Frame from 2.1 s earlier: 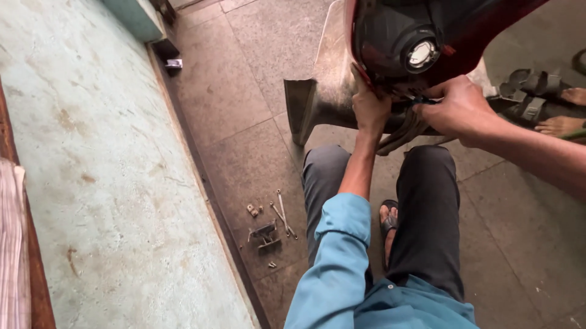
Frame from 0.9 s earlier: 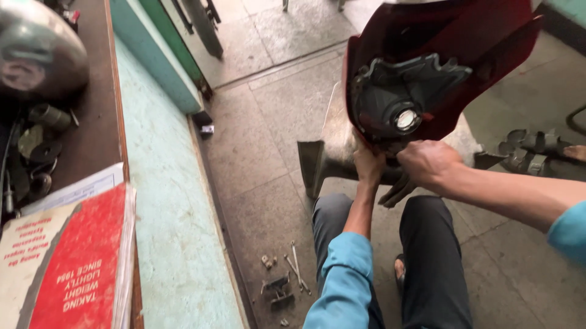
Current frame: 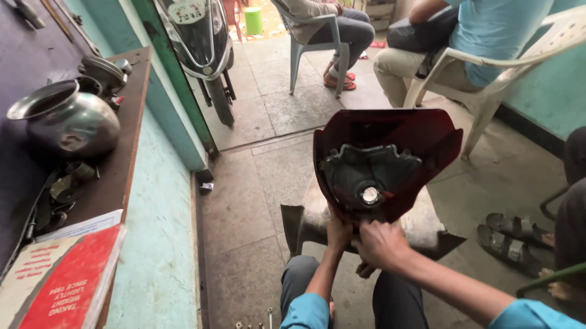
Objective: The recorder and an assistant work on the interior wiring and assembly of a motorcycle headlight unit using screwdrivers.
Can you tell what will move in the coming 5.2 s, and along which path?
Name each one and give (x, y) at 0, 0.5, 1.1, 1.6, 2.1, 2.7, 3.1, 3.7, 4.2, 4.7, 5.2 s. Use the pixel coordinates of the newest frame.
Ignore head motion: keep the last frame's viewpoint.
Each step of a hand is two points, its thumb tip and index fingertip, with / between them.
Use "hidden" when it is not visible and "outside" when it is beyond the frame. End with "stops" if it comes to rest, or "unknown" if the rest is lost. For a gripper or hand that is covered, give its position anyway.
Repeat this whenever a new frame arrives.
red motorcycle headlight cowl assembly: (377, 160) (382, 155) (388, 150) (386, 154) (384, 149) (372, 148) stops
teal-handled screwdriver: hidden hidden (410, 239) (417, 232) (419, 261) (412, 249) (401, 238) (395, 229) stops
left hand: (348, 214)/(332, 197) (351, 213)/(330, 195) (356, 209)/(331, 193) (364, 217)/(370, 199) (366, 221)/(371, 206) (384, 218)/(366, 205) stops
right hand: (361, 243)/(368, 233) (391, 240)/(390, 233) (410, 253)/(421, 239) (414, 249)/(429, 238) (416, 286)/(432, 274) (419, 268)/(423, 254) (407, 254)/(410, 240) (401, 240)/(405, 228) stops

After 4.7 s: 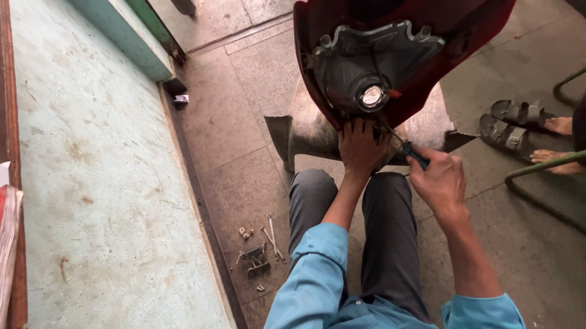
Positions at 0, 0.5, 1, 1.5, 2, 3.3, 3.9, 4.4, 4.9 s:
red motorcycle headlight cowl assembly: (383, 42) (384, 40) (384, 40) (382, 41) (381, 42) (383, 48) (384, 40) (382, 39) (368, 27)
teal-handled screwdriver: (404, 143) (405, 143) (405, 145) (404, 144) (403, 144) (408, 134) (416, 131) (419, 130) hidden
left hand: (389, 131)/(369, 120) (388, 129)/(370, 120) (389, 129)/(369, 117) (386, 129)/(367, 117) (387, 131)/(368, 119) (377, 129)/(371, 126) (378, 127)/(373, 125) (376, 126)/(375, 122) (368, 124)/(363, 115)
right hand: (411, 158)/(415, 144) (410, 159)/(416, 144) (409, 161)/(414, 146) (411, 160)/(413, 144) (409, 161)/(412, 145) (412, 144)/(410, 136) (420, 144)/(440, 123) (430, 138)/(427, 127) (406, 140)/(412, 129)

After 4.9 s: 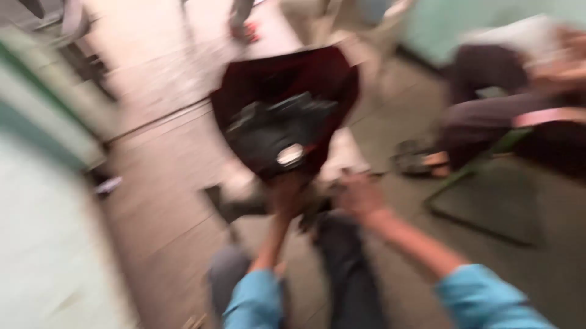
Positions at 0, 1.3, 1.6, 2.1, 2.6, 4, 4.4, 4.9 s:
red motorcycle headlight cowl assembly: (284, 110) (299, 120) (316, 111) (303, 115) (302, 115) (306, 156) (320, 136) (328, 138)
teal-handled screwdriver: hidden hidden (360, 174) (337, 175) (334, 178) (363, 180) (343, 205) (346, 209)
left hand: (306, 186)/(301, 178) (298, 192)/(298, 190) (320, 179)/(313, 175) (297, 185)/(289, 184) (294, 185)/(288, 182) (239, 147)/(250, 146) (307, 192)/(284, 164) (320, 192)/(305, 175)
right hand: (338, 192)/(341, 182) (345, 190)/(350, 185) (366, 191)/(367, 174) (348, 185)/(340, 170) (342, 181)/(343, 176) (360, 193)/(371, 183) (344, 219)/(352, 209) (355, 224)/(352, 206)

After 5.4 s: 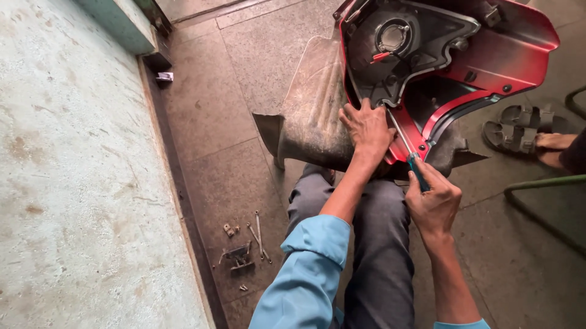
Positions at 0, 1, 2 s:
red motorcycle headlight cowl assembly: (428, 66) (425, 51) (426, 55)
teal-handled screwdriver: (409, 154) (418, 152) (423, 154)
left hand: (393, 133)/(381, 116) (356, 109)/(365, 99) (370, 113)/(363, 99)
right hand: (413, 172)/(418, 155) (419, 171)/(429, 155) (421, 173)/(431, 160)

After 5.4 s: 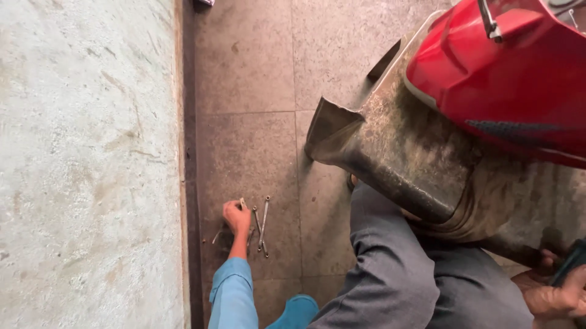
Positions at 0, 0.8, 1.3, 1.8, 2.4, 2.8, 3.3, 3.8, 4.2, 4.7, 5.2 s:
red motorcycle headlight cowl assembly: (513, 69) (513, 69) (513, 69) (513, 69) (513, 69) (513, 69) (513, 69) (491, 78) (474, 98) (479, 100) (517, 93)
teal-handled screwdriver: (571, 260) hidden hidden hidden hidden hidden hidden (384, 271) stops
small metal mounting bracket: (242, 204) (242, 204) (245, 190) (247, 177) outside outside outside outside outside outside outside
left hand: (243, 202)/(240, 201) (215, 210)/(216, 205) (242, 195)/(229, 196) (261, 180)/(255, 178) outside outside outside (491, 222)/(505, 217) (464, 228)/(488, 221) (467, 232)/(487, 224) (505, 250)/(532, 235)

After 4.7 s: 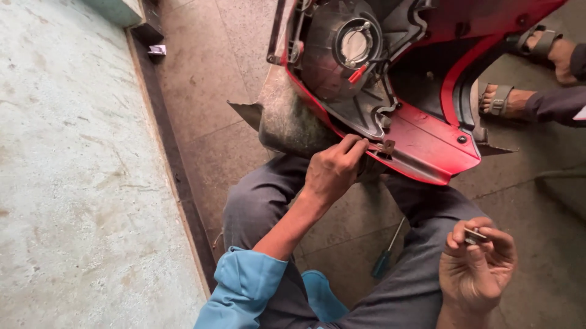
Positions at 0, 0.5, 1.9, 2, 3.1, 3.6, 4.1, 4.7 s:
red motorcycle headlight cowl assembly: (389, 69) (409, 55) (375, 41) (377, 40) (364, 36) (375, 41) (358, 47) (352, 48)
small metal mounting bracket: (474, 237) (418, 139) (418, 97) (417, 96) (415, 72) (427, 77) (421, 106) (444, 117)
left hand: (355, 154)/(364, 143) (375, 154)/(384, 136) (391, 66)/(370, 65) (389, 66)/(369, 63) (379, 49)/(381, 23) (410, 81)/(409, 71) (413, 83)/(408, 72) (413, 75)/(418, 69)
right hand: (472, 247)/(481, 235) (415, 136)/(422, 121) (425, 109)/(423, 91) (425, 106)/(422, 89) (428, 74)/(427, 59) (419, 92)/(437, 67) (409, 110)/(423, 111) (458, 123)/(459, 117)

